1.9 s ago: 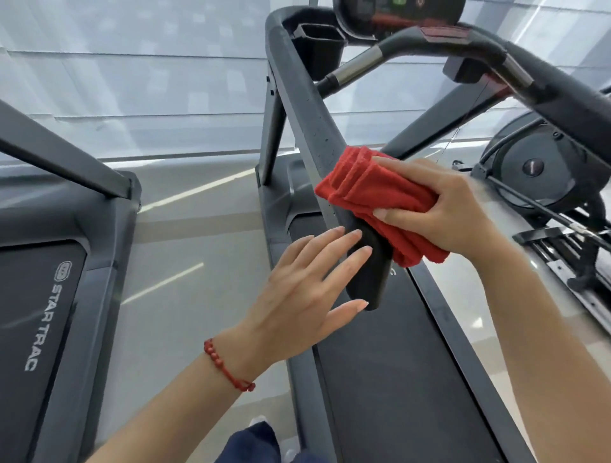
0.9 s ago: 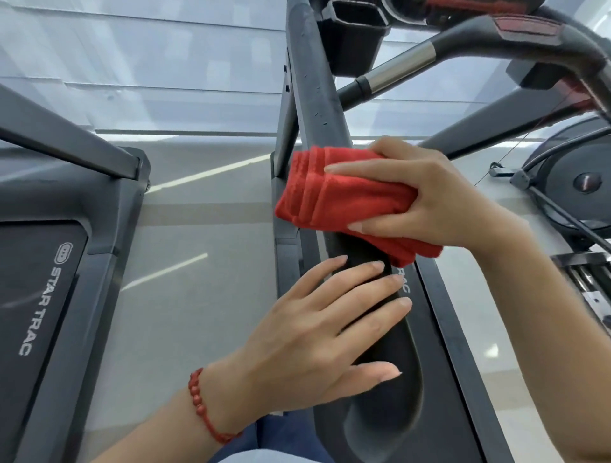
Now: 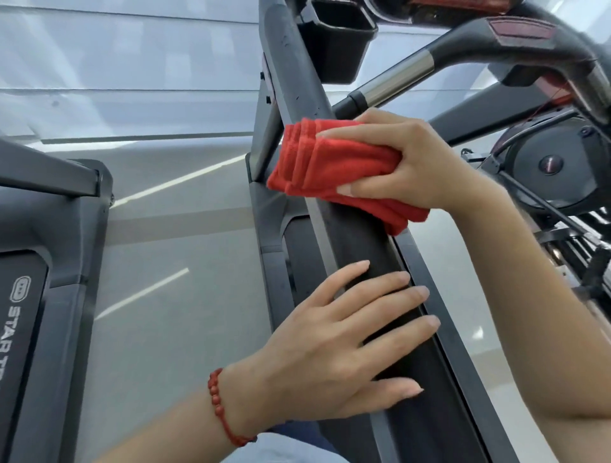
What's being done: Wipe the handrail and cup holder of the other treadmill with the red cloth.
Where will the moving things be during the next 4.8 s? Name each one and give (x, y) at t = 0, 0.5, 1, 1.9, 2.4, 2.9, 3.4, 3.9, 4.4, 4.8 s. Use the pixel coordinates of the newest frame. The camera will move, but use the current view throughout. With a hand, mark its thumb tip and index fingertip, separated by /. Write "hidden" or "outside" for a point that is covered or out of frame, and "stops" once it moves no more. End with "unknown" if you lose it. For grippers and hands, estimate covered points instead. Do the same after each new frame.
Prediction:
red folded cloth: (346, 170) (334, 139) (329, 124) (309, 77) (301, 63) (296, 44) (291, 33) (286, 21) (285, 12) (282, 2)
left hand: (423, 357)/(421, 306) (387, 287)/(393, 246) (374, 245)/(379, 204) (333, 168)/(342, 144) (324, 156)/(338, 143) (317, 115)/(328, 102) (313, 101)/(326, 102) (305, 82)/(315, 76) (302, 60)/(311, 59) (292, 48)/(303, 49)
right hand: (337, 190)/(319, 136) (323, 158)/(309, 110) (319, 138)/(306, 91) (298, 91)/(285, 49) (290, 79)/(277, 38) (286, 61)/(276, 17) (282, 48)/(273, 6) (278, 36)/(267, 1) (277, 23)/outside (273, 6)/outside

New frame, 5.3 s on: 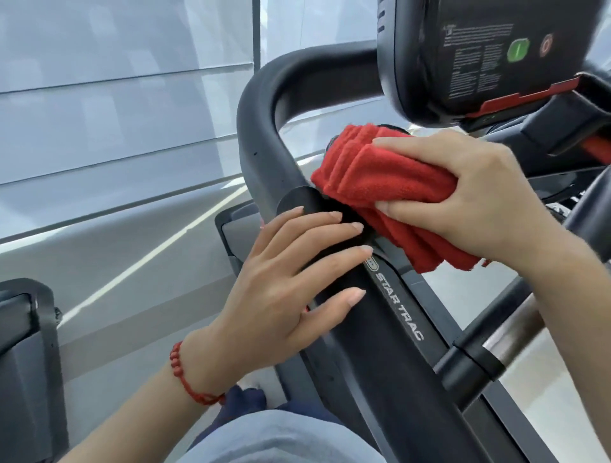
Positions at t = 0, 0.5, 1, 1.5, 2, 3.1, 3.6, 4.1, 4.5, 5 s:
red folded cloth: (393, 193) (373, 188) (437, 196) (449, 182) (442, 181) (352, 227) (161, 315) (84, 421) outside outside
left hand: (358, 269)/(363, 243) (331, 238)/(335, 221) (347, 224)/(350, 215) (350, 216)/(352, 209) (345, 213)/(349, 208) (241, 283)/(252, 244) (51, 343)/(81, 290) (10, 431)/(38, 375) outside/(95, 442) outside/(172, 462)
right hand: (372, 204)/(366, 140) (353, 194)/(349, 142) (410, 203)/(419, 151) (430, 186)/(434, 136) (418, 180)/(424, 135) (328, 238)/(340, 161) (139, 317)/(161, 236) (74, 416)/(106, 354) outside/(171, 431) outside

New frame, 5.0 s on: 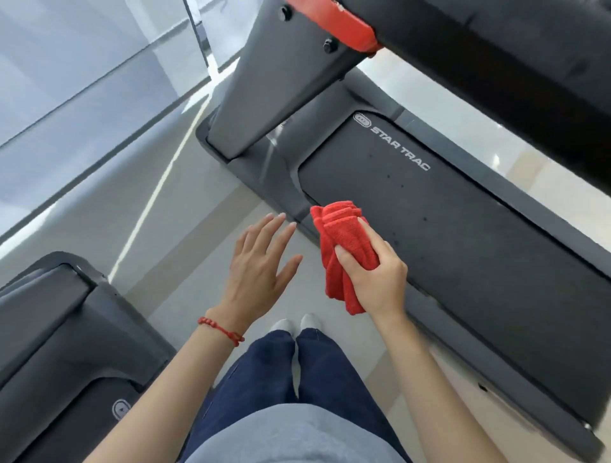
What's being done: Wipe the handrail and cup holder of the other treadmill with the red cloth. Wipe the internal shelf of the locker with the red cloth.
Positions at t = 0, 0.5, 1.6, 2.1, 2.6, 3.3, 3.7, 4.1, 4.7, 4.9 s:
red folded cloth: (345, 253) (383, 299) outside outside outside outside outside outside outside outside
left hand: (299, 252)/(289, 230) (341, 274)/(346, 247) outside outside outside outside outside outside outside outside
right hand: (338, 246)/(356, 217) (380, 290)/(409, 275) outside outside outside outside outside outside outside outside

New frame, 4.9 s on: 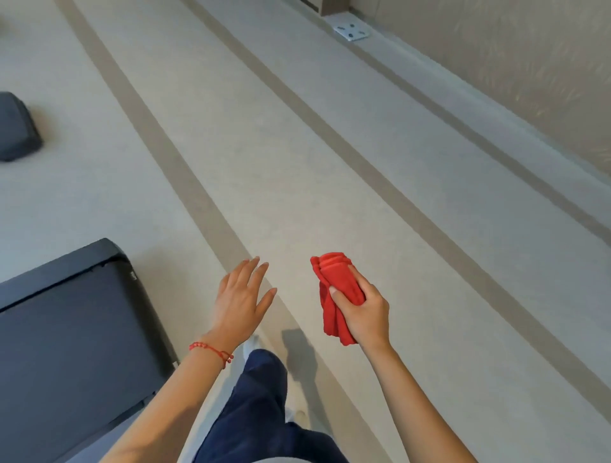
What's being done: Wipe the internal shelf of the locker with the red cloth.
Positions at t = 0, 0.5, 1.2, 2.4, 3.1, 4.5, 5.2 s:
red folded cloth: (337, 295) (250, 200) (204, 93) outside outside outside outside
left hand: (279, 283)/(264, 265) (198, 206)/(186, 197) (166, 107)/(152, 103) outside outside outside outside
right hand: (332, 286)/(348, 264) (243, 193)/(253, 176) (196, 87)/(199, 78) outside outside outside outside

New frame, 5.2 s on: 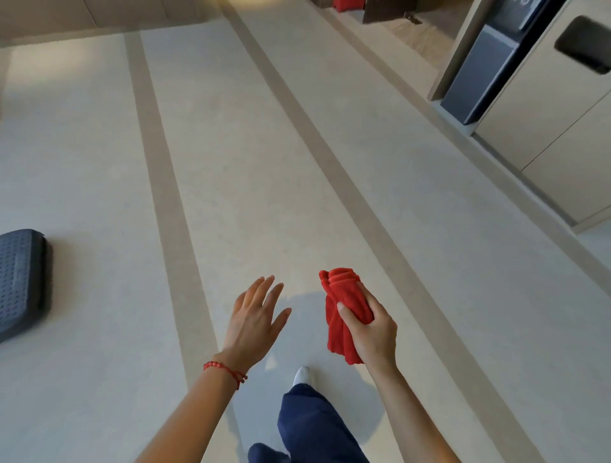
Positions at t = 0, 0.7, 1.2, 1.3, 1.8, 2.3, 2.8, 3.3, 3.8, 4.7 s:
red folded cloth: (346, 311) (432, 228) (467, 200) (480, 195) (561, 163) (603, 121) outside outside outside outside
left hand: (293, 301)/(279, 292) (396, 187)/(382, 191) (445, 155)/(427, 166) (458, 151)/(439, 163) (539, 117)/(513, 132) (590, 79)/(564, 96) outside/(602, 79) outside outside outside
right hand: (340, 302)/(353, 281) (431, 218)/(451, 214) (469, 193)/(489, 191) (482, 189)/(502, 186) (564, 157)/(583, 155) (608, 114)/outside outside outside outside outside

